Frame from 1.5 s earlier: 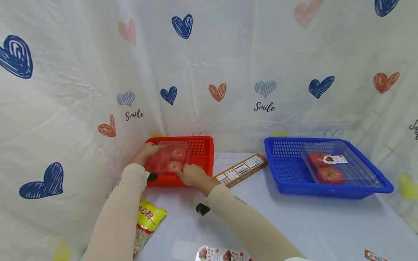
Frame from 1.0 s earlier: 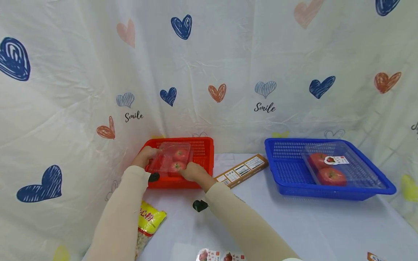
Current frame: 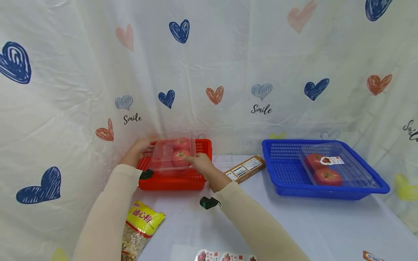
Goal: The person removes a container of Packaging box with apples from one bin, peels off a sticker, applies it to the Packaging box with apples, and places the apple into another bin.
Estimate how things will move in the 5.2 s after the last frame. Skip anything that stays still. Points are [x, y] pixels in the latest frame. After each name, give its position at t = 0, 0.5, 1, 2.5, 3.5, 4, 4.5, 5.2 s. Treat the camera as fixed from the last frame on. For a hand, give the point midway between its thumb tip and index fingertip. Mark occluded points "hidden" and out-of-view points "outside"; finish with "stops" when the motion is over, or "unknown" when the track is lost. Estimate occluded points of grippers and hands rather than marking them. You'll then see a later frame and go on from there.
clear plastic box with two apples: [172, 155] [180, 156] [187, 163] [205, 181] [220, 196] [227, 206] [235, 214] [235, 216]
left hand: [163, 140] [165, 142] [170, 144] [179, 168] [189, 192] [200, 210] [208, 224] [207, 224]
right hand: [193, 159] [202, 159] [213, 162] [239, 177] [261, 180] [268, 185] [274, 191] [273, 199]

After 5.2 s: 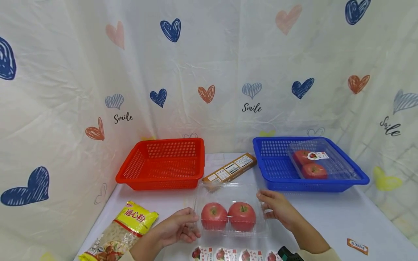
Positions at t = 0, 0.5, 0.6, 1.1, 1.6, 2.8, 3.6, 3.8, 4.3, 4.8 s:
clear plastic box with two apples: [229, 210] [233, 205] stops
white fruit label sticker: [201, 254] [201, 254] [201, 254] [201, 254] [201, 254] [201, 254] [212, 247] [213, 243] stops
backing strip of fruit stickers: [234, 254] [234, 254] [234, 254] [234, 254] [234, 254] [234, 254] [239, 254] [245, 254] stops
left hand: [201, 220] [209, 217] [210, 216] [212, 215] [211, 216] [191, 256] [206, 246] [212, 246] [213, 249] [211, 247]
right hand: [264, 194] [264, 191] [264, 191] [263, 190] [263, 189] [251, 203] [220, 245] [215, 251] [213, 255] [215, 255]

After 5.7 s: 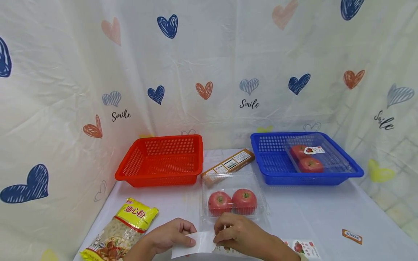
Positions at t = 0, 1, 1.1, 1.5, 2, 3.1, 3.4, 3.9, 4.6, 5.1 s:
white fruit label sticker: [221, 237] [226, 232] [226, 231] [231, 223] [232, 206] [232, 190] stops
left hand: [202, 243] [193, 242] [192, 242] [191, 241] [205, 211] [209, 205] stops
right hand: [221, 246] [226, 241] [227, 241] [233, 232] [240, 208] [234, 181] stops

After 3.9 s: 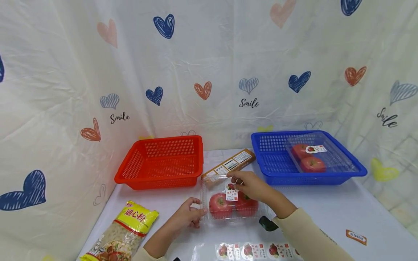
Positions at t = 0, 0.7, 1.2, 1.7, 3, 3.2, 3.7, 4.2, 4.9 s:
left hand: [210, 207] [210, 207] [210, 206] [210, 207] [210, 207] [210, 207] [211, 207] [213, 220] [217, 222]
right hand: [235, 183] [234, 184] [235, 185] [232, 189] [247, 191] [248, 186] [244, 185] [245, 182] [251, 186]

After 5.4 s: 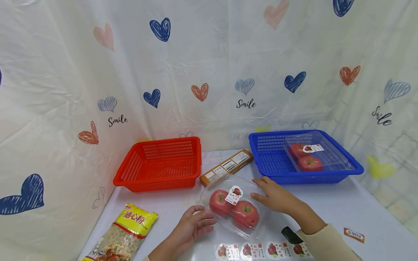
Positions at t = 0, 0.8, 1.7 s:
clear plastic box with two apples: [235, 204] [239, 204] [239, 197]
white fruit label sticker: [234, 195] [237, 196] [235, 186]
left hand: [212, 210] [221, 202] [221, 192]
right hand: [257, 189] [269, 199] [270, 190]

